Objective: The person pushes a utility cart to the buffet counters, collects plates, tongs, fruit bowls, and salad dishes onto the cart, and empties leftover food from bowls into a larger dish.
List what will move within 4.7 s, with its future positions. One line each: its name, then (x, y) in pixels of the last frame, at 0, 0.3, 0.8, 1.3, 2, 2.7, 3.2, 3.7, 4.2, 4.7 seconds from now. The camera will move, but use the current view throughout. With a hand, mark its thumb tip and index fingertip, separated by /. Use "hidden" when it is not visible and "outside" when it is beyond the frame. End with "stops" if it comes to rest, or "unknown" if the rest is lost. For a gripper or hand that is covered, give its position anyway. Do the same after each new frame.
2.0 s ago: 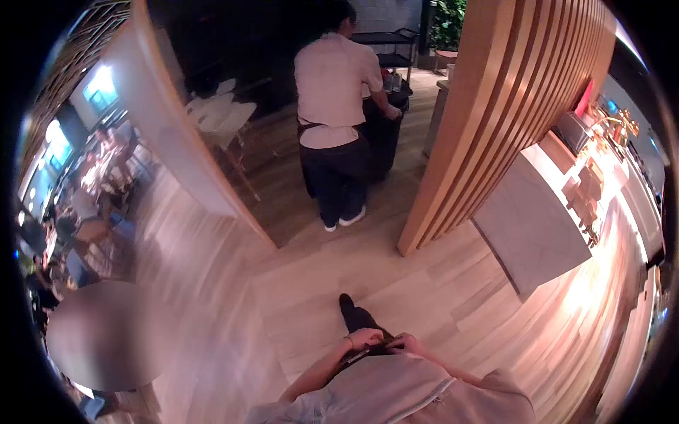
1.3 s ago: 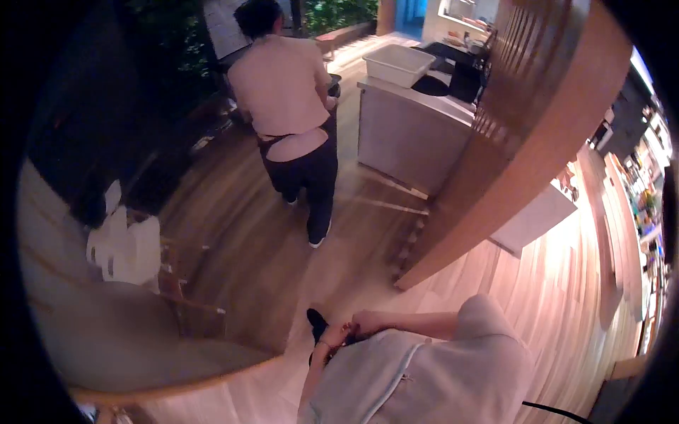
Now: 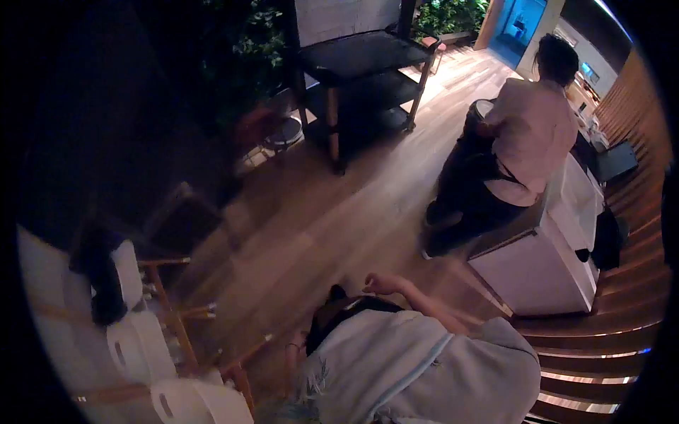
black utility cart: (359, 79) (359, 79) (352, 55) (365, 75) (375, 152) (370, 257) (317, 321) (306, 369) outside outside
left hand: (309, 332)/(306, 332) (284, 234)/(284, 234) (243, 198)/(244, 198) (255, 109)/(257, 109) (271, 88)/(274, 86) (367, 108)/(374, 111) (329, 191)/(337, 192) (275, 252)/(283, 248) (333, 347)/(337, 340) outside
right hand: (364, 290)/(368, 283) (337, 198)/(341, 194) (289, 64)/(301, 56) (322, 84)/(324, 92) (377, 217)/(395, 216) (240, 173)/(242, 176) (258, 203)/(253, 207) (208, 282)/(206, 294) (256, 380)/(253, 387) outside

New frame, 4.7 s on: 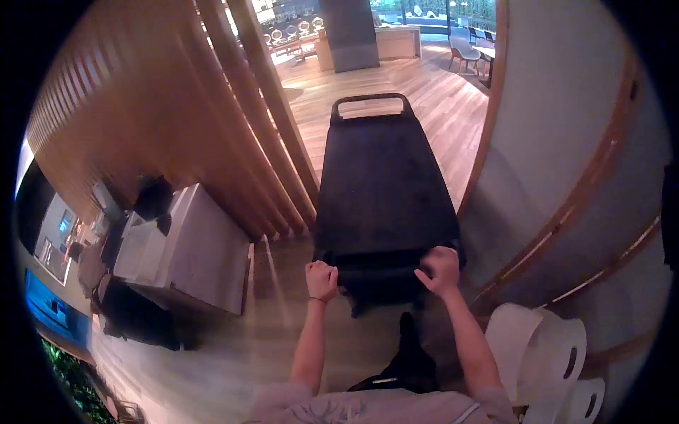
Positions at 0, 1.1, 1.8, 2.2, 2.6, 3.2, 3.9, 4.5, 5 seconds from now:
black utility cart: (382, 191) (359, 81) (353, 60) (352, 53) (350, 48) (344, 43) (332, 40) (324, 39) (315, 40)
left hand: (337, 269)/(334, 273) (344, 110)/(343, 113) (344, 80)/(343, 82) (345, 70)/(345, 72) (345, 62)/(345, 64) (343, 55)/(343, 56) (334, 48)/(334, 49) (326, 46)/(326, 47) (316, 47)/(316, 48)
right hand: (419, 270)/(427, 264) (382, 103)/(385, 102) (372, 74)/(374, 72) (369, 64)/(371, 63) (367, 56)/(368, 56) (360, 50)/(360, 49) (347, 44)/(348, 44) (337, 41)/(338, 41) (327, 42)/(329, 42)

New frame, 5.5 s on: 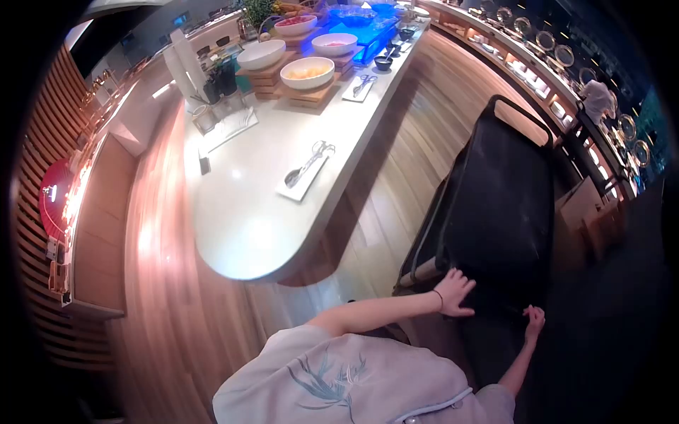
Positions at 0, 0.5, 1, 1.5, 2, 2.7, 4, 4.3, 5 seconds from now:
black utility cart: (499, 207) (497, 167) stops
white rectangular plate: (304, 173) (304, 173) (308, 203) (352, 148) (382, 101) (387, 83) (451, 99) (442, 93) (459, 62)
white rectangular plate: (360, 88) (360, 88) (360, 88) (360, 88) (360, 88) (391, 81) hidden hidden hidden
metal serving tongs: (309, 163) (309, 163) (319, 170) (392, 76) (392, 75) (399, 67) (479, 109) (466, 111) (481, 67)
metal serving tongs: (364, 84) (364, 84) (364, 84) (364, 84) (391, 79) (400, 69) (480, 115) (467, 118) (481, 73)
left hand: (473, 310)/(472, 281) (351, 191)/(353, 192) (295, 227)/(292, 237) (334, 175)/(332, 180) (370, 120)/(371, 124) (378, 103)/(378, 109) (430, 102)/(433, 105) (426, 97)/(432, 102) (441, 66)/(444, 70)
right hand: (532, 305)/(528, 313) (402, 151)/(398, 146) (324, 179)/(321, 178) (394, 85)/(385, 83) (396, 82)/(395, 81) (395, 75)/(398, 77) (469, 118)/(471, 126) (456, 116)/(456, 123) (471, 70)/(472, 76)

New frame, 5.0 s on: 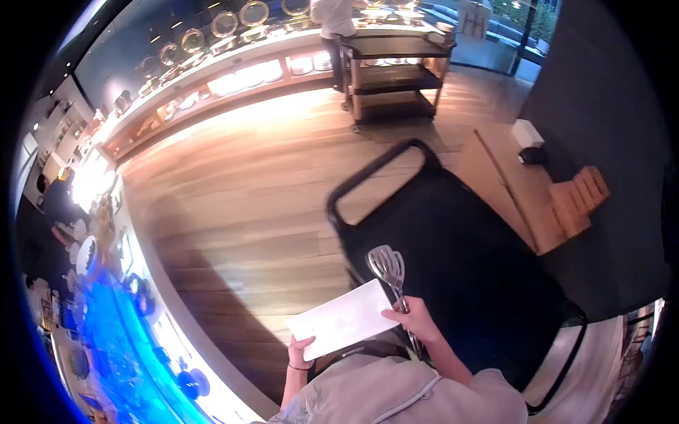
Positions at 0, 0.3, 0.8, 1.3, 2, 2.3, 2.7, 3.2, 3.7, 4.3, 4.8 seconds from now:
white rectangular plate: (344, 320) (258, 253) (263, 152) (315, 97) (376, 48) (370, 40) (363, 38) stops
metal serving tongs: (397, 291) (300, 229) (302, 140) (346, 98) (418, 79) (429, 59) (435, 49) (426, 35) (391, 32) (365, 37) (363, 37)
metal serving tongs: (401, 291) (306, 231) (306, 143) (348, 101) (419, 81) (431, 61) (437, 50) (427, 35) (392, 31) (366, 36) (363, 35)
left hand: (314, 337)/(312, 321) (239, 275)/(241, 263) (244, 169)/(250, 166) (300, 104)/(307, 106) (365, 50)/(366, 52) (362, 42)/(360, 43) (355, 39)/(353, 40) (353, 40)/(351, 41) (359, 41)/(356, 45) (375, 41)/(371, 44) (379, 69)/(377, 71)
right hand: (385, 312)/(395, 313) (294, 245)/(305, 249) (291, 148)/(297, 155) (337, 103)/(340, 108) (416, 80)/(413, 84) (426, 61)/(427, 64) (432, 51)/(432, 54) (424, 37)/(425, 39) (392, 33)/(391, 32) (365, 38)/(364, 38) (368, 31)/(366, 28)

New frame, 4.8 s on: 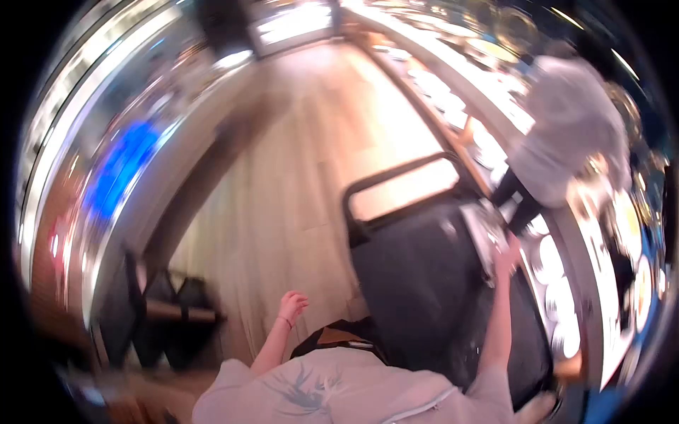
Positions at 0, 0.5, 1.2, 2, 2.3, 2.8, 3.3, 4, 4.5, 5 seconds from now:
white bowl of watermelon: hidden (93, 219) (93, 219) (93, 219) (93, 219) (93, 219) (93, 218) (85, 227) (70, 268) (66, 313)
left hand: (298, 294)/(299, 291) (289, 353)/(291, 355) (231, 286)/(234, 287) (163, 213)/(164, 212) (136, 198)/(137, 198) (122, 257)/(123, 258) (121, 293)/(122, 293) (109, 331)/(110, 331) (115, 358)/(116, 358) (100, 372)/(101, 372)
right hand: (496, 239)/(510, 231) (356, 269)/(359, 266) (232, 192)/(231, 191) (154, 194)/(155, 195) (144, 193)/(146, 194) (101, 212)/(103, 214) (96, 218)/(98, 220) (87, 229)/(90, 228) (71, 271)/(73, 268) (67, 311)/(68, 311)

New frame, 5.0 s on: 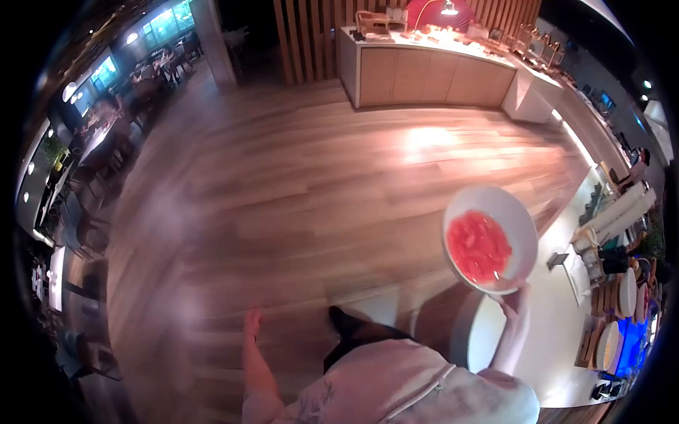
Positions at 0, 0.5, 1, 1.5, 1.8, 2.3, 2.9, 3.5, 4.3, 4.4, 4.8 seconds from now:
white bowl of watermelon: (489, 240) (272, 99) (239, 75) (230, 55) (231, 48) (241, 35) (260, 22) (280, 14) (301, 8) (304, 6) (322, 1)
left hand: (258, 309)/(260, 307) (228, 288)/(231, 294) (215, 127)/(217, 130) (200, 149)/(200, 151) (202, 118)/(201, 121) (218, 93)/(218, 96) (235, 63)/(235, 64) (268, 39)/(269, 40) (298, 37)/(298, 38) (298, 29)/(297, 30) (301, 27)/(300, 28)
right hand: (512, 279)/(505, 269) (294, 111)/(293, 112) (250, 80)/(252, 82) (237, 58)/(238, 61) (236, 50)/(237, 53) (245, 37)/(246, 40) (260, 25)/(262, 27) (276, 18)/(279, 20) (292, 10)/(296, 12) (295, 9)/(299, 11) (313, 2)/(317, 5)

